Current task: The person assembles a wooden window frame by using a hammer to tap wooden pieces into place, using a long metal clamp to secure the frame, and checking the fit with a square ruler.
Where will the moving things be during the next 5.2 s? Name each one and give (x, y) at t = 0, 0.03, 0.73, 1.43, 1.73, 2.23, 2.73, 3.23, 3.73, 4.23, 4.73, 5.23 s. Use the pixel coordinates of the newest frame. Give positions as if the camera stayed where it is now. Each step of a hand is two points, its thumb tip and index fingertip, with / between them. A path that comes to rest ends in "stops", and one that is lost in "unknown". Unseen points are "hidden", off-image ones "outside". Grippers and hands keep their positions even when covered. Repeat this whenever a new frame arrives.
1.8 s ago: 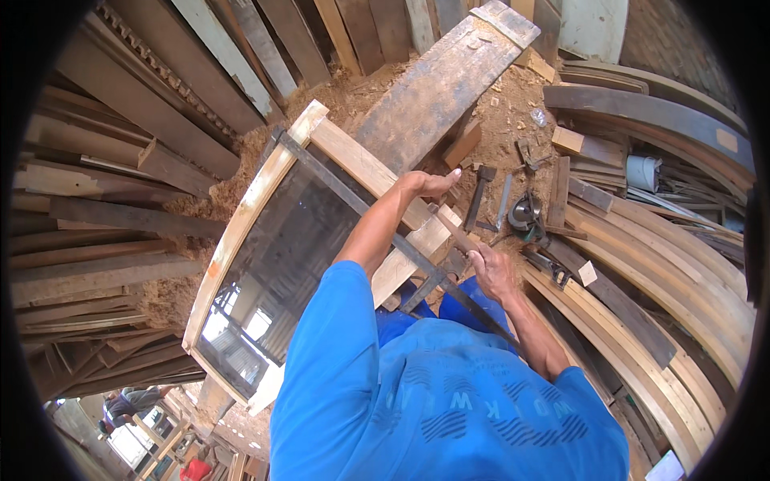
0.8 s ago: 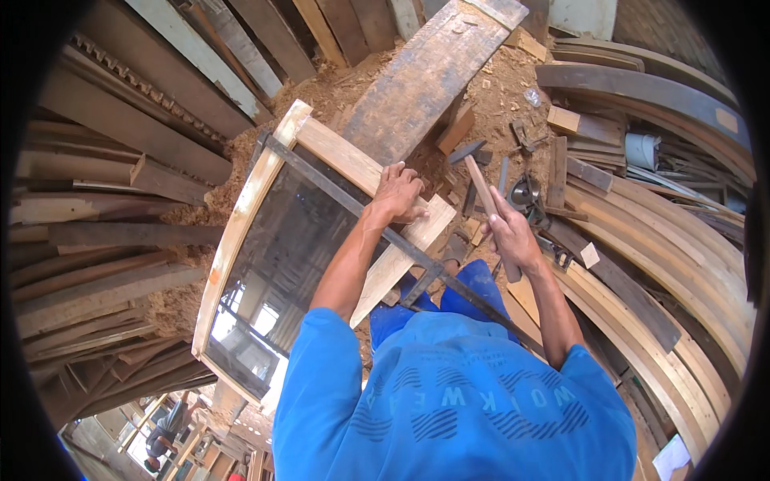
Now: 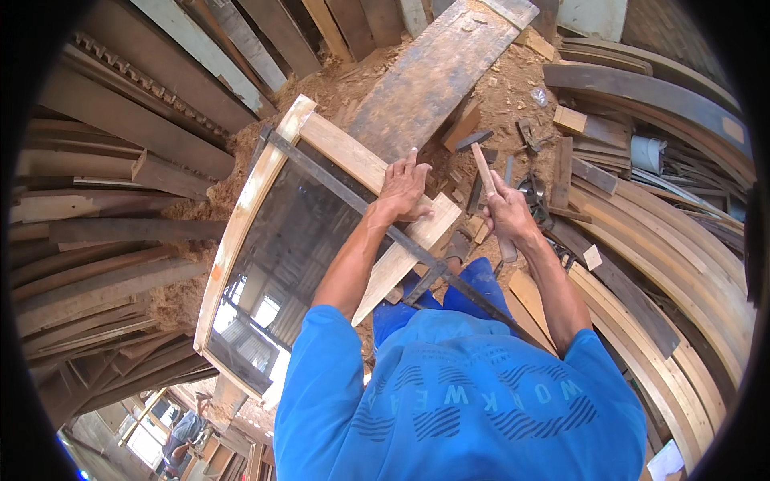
wooden-handled hammer: (488, 184) (486, 184) (448, 139) (447, 139) (447, 139) (447, 139) (447, 139) (447, 139) (451, 131) (504, 203) (499, 165) (495, 137)
wooden window frame with glass pane: (295, 260) (294, 260) (293, 262) (303, 259) (300, 259) (303, 260) (294, 260) (305, 267) (309, 264) stops
long metal bar clamp: (397, 236) (397, 236) (397, 236) (410, 243) (408, 242) (410, 245) (410, 239) (411, 251) stops
left hand: (429, 214)/(428, 170) (428, 214)/(428, 175) (433, 200)/(433, 194) (453, 185)/(432, 189) (456, 179)/(435, 185) (453, 182)/(434, 181) (454, 189)/(434, 189) (458, 200)/(444, 196) (261, 164)/(254, 161) (250, 175)/(249, 182) (251, 175)/(254, 180) (255, 170)/(256, 181)
right hand: (489, 197)/(493, 173) (488, 197)/(491, 174) (471, 197)/(474, 178) (425, 314)/(427, 309) (422, 315)/(428, 315) (424, 320)/(433, 307) (429, 323)/(433, 313) (426, 331)/(432, 321) (452, 166)/(469, 150) (495, 224)/(495, 233) (487, 228)/(488, 224) (450, 262)/(446, 281)

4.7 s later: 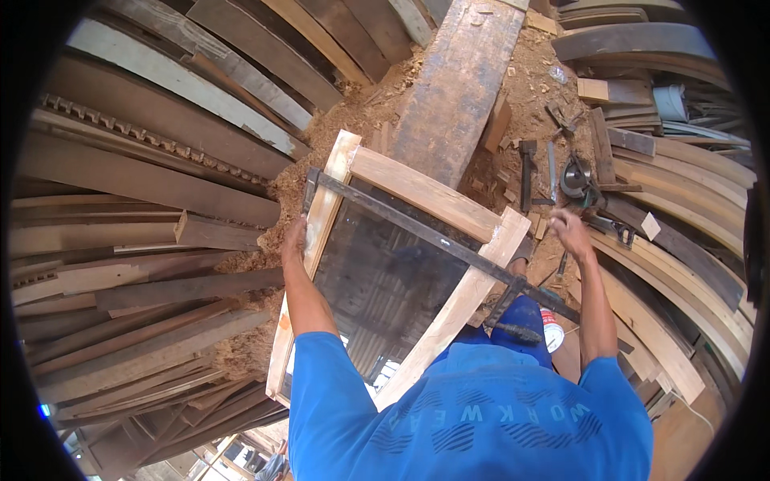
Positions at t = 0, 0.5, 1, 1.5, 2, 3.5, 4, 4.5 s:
wooden-handled hammer: (545, 154) (532, 126) (532, 126) (532, 126) (532, 126) (532, 126) (532, 126) hidden
wooden window frame with glass pane: (375, 292) (380, 290) (375, 296) (379, 298) (390, 314) (375, 309) (368, 319) (341, 337)
long metal bar clamp: (472, 259) (480, 256) (477, 266) (488, 275) (488, 275) (488, 275) (488, 275) (482, 245)
left hand: (301, 215)/(305, 220) (306, 209)/(309, 220) (301, 215)/(305, 224) (383, 216)/(355, 192) (483, 239)/(477, 220) (477, 218)/(470, 206) (446, 254)/(428, 231) (422, 345)/(402, 328)
right hand: (553, 221)/(552, 218) (525, 265)/(523, 286) (521, 262)/(522, 259) (501, 230)/(507, 220) (579, 276)/(578, 273) (526, 353)/(524, 352) (530, 362)/(528, 364) (529, 292)/(534, 274)

